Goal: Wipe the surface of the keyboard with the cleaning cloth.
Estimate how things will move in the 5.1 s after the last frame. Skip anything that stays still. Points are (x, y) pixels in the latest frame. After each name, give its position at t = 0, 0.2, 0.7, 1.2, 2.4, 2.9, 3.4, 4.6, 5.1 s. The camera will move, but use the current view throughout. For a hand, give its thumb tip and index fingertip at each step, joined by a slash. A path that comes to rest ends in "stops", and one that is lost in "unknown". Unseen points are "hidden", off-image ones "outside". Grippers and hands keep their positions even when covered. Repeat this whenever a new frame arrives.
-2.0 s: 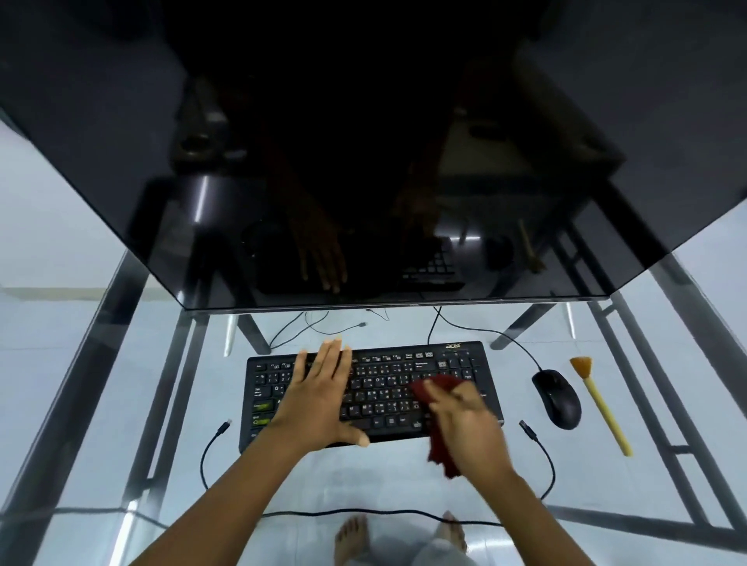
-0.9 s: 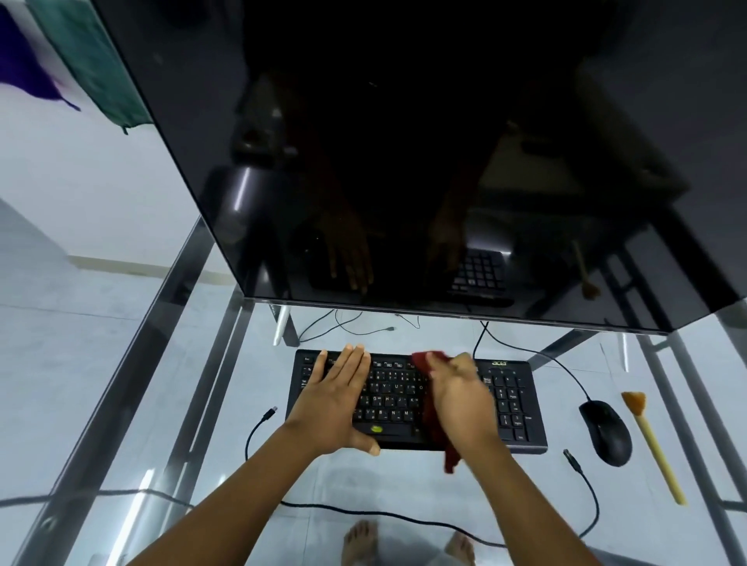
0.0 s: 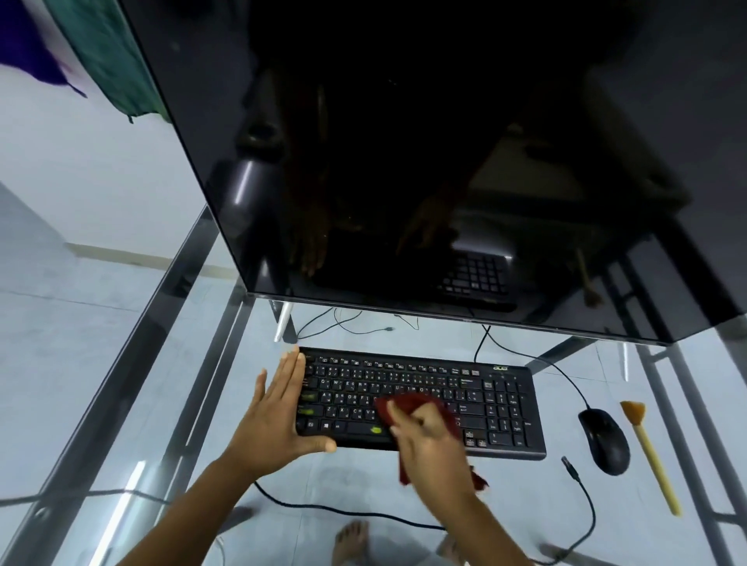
dark red cleaning cloth: (409, 420) (415, 424) (393, 413) (367, 388) (340, 368) (336, 400) (365, 407) (345, 385) (341, 386)
left hand: (343, 446)/(302, 352) (342, 439)/(303, 351) (339, 441)/(299, 351) (338, 440)/(298, 350) (338, 438)/(290, 347) (335, 446)/(291, 347) (337, 450)/(294, 348) (338, 430)/(294, 348) (337, 434)/(287, 347)
right hand: (390, 435)/(381, 417) (395, 406)/(415, 407) (376, 383)/(363, 369) (355, 384)/(360, 368) (318, 370)/(308, 355) (337, 434)/(310, 424) (385, 436)/(346, 429) (333, 355)/(331, 343) (330, 358)/(330, 354)

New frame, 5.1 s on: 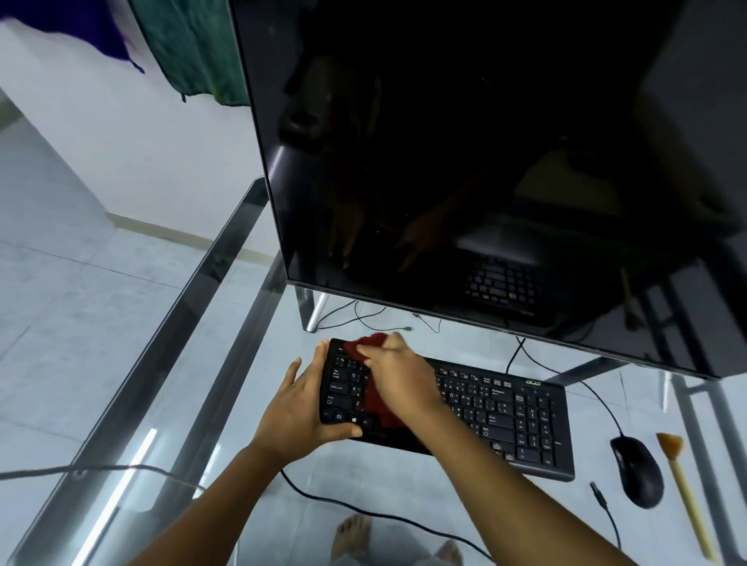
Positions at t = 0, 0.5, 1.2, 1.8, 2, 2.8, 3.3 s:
dark red cleaning cloth: (372, 383) (385, 364) (406, 390) (381, 389) (348, 390) (378, 403) (373, 404)
left hand: (366, 430)/(324, 338) (367, 429)/(329, 339) (367, 433)/(329, 340) (365, 438)/(330, 339) (365, 434)/(328, 340) (365, 451)/(333, 341) (365, 432)/(331, 341)
right hand: (364, 353)/(363, 349) (350, 376)/(357, 376) (365, 406)/(352, 382) (357, 364)/(377, 370) (345, 417)/(339, 408) (351, 431)/(364, 427) (351, 402)/(355, 398)

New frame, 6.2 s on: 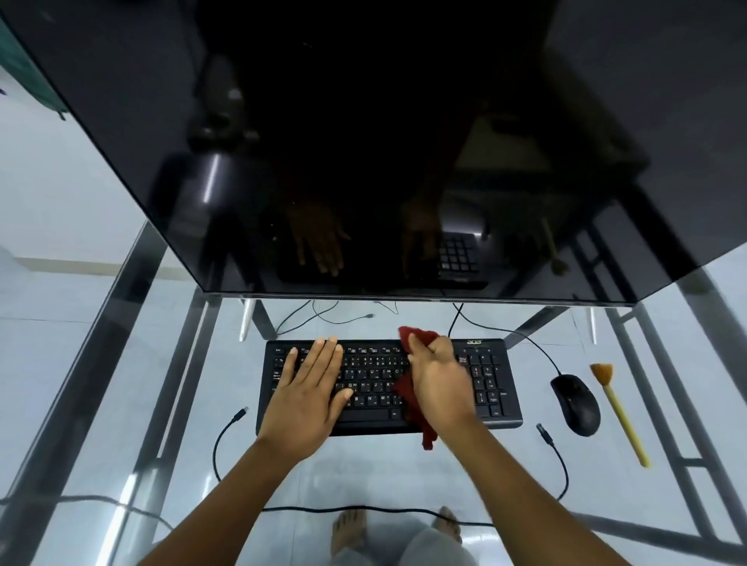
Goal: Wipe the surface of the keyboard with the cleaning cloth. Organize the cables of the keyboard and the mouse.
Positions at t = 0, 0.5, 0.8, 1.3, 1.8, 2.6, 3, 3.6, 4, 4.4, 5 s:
dark red cleaning cloth: hidden (388, 417) (399, 419) (494, 432) (488, 391) (442, 386) (460, 399) (655, 417) (656, 427) (671, 423) (671, 423)
left hand: (347, 385)/(336, 348) (346, 389)/(335, 350) (346, 390)/(337, 351) (391, 382)/(379, 335) (447, 421)/(419, 331) (447, 424)/(416, 332) (449, 417)/(421, 335) (610, 399)/(603, 343) (621, 399)/(614, 347) (570, 382)/(554, 332) (344, 396)/(296, 351)

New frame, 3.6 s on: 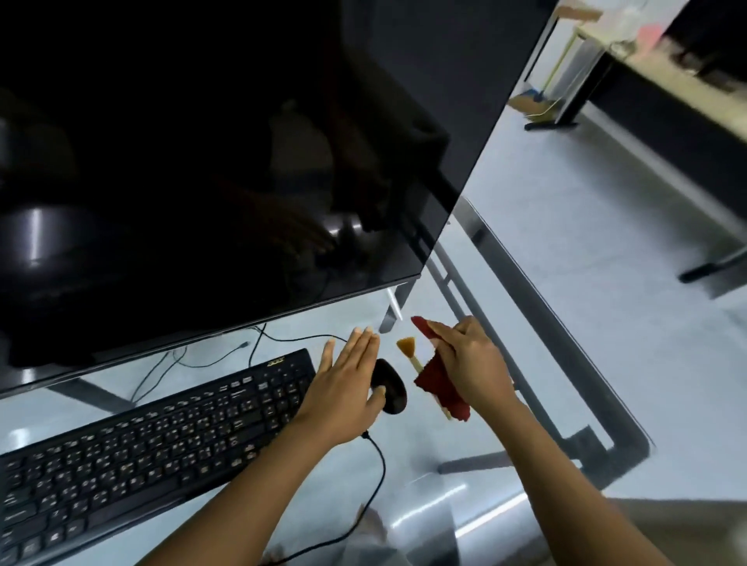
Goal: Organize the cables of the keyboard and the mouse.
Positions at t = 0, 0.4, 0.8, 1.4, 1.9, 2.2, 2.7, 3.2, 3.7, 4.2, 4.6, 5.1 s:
dark red cleaning cloth: (439, 376) (457, 378) (465, 368) stops
black keyboard: (158, 449) (158, 449) (158, 449) (179, 443) (164, 427) (156, 398) (153, 382) stops
black wired mouse: (390, 386) (390, 386) (390, 386) (390, 386) (390, 386) (390, 386) (390, 386) (390, 386) (383, 378) (373, 316) (372, 311) (373, 320)
left hand: (386, 379)/(375, 328) (408, 370)/(395, 324) (361, 372)/(339, 328) (90, 493)/(30, 457) (61, 524)/outside (63, 474)/outside (67, 449)/outside (65, 443)/outside (227, 401)/(210, 374) (243, 399)/(224, 368) (241, 396)/(224, 367) (180, 410)/(162, 377)
right hand: (440, 335)/(431, 320) (449, 347)/(440, 337) (393, 354)/(388, 331) (283, 438)/(303, 382) (277, 437)/(298, 372) (264, 409)/(290, 360) (264, 384)/(286, 340) (282, 372)/(301, 334) (381, 396)/(383, 368) (367, 327)/(379, 306) (366, 321)/(378, 299) (308, 374)/(305, 346)

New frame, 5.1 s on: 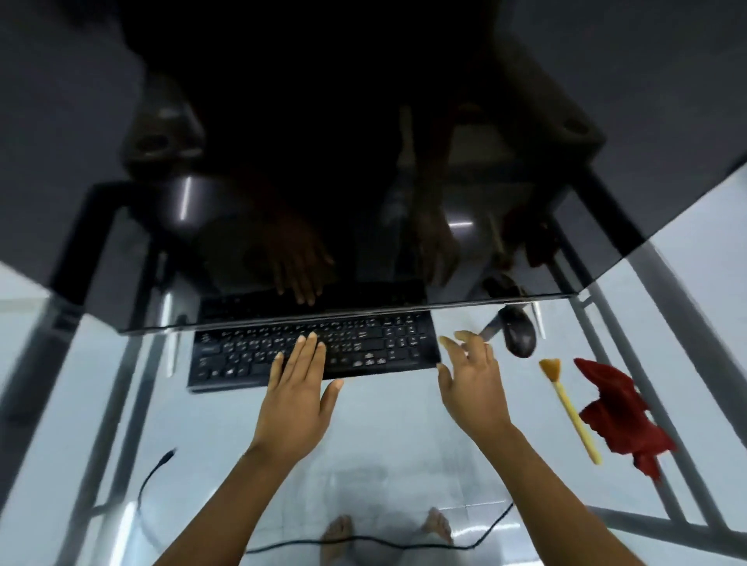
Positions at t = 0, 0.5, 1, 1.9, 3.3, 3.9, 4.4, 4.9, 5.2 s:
black USB cable: (344, 539) (325, 539) outside hidden hidden hidden (187, 363) (261, 312) (295, 305)
left hand: (337, 377)/(319, 342) (163, 472)/(147, 465) (190, 383)/(178, 380) unknown
right hand: (443, 373)/(445, 344) (273, 407)/(259, 377) (180, 435)/(184, 428) (393, 244)/(359, 285) (254, 70)/(250, 94) (135, 213)/(152, 172) (222, 185)/(282, 198) (319, 214)/(279, 281) (334, 289)/(311, 293)

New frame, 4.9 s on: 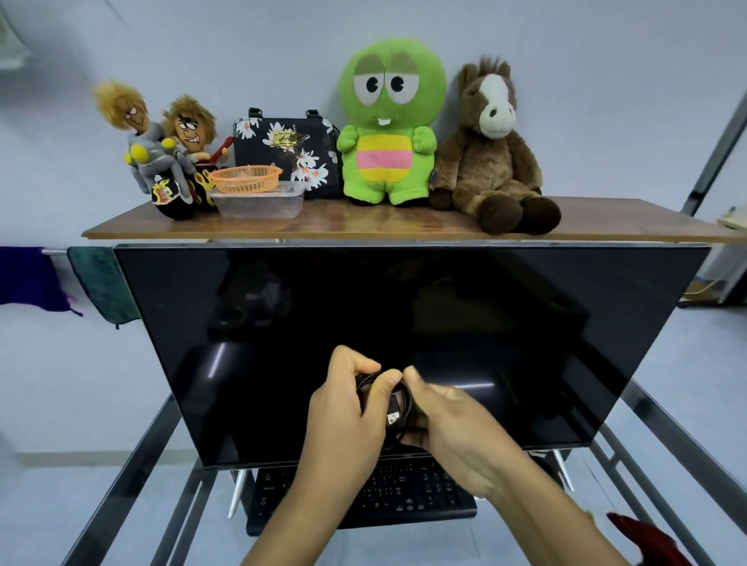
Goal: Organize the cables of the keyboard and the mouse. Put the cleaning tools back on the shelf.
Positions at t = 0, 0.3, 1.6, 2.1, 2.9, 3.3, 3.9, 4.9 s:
dark red cleaning cloth: (649, 541) (649, 541) (649, 541) (649, 541) (649, 541) (662, 551) outside (626, 208)
black USB cable: (388, 408) (398, 409) (521, 488) (502, 490) (500, 477) (500, 477) (500, 477) hidden
yellow cleaning brush: (603, 548) (603, 548) (603, 548) (603, 548) (603, 548) outside (684, 513) (606, 208)
left hand: (394, 369)/(380, 372) (397, 388)/(400, 384) (502, 488)/(515, 495) (496, 504)/(484, 490) (561, 501)/(541, 499) (612, 533)/(587, 519) (674, 471)/(663, 487) (589, 191)/(584, 207)
right hand: (403, 367)/(375, 405) (410, 406)/(397, 409) (538, 498)/(530, 498) (517, 509)/(513, 491) (602, 496)/(594, 475) (636, 545)/(662, 550) outside (635, 190)/(628, 190)

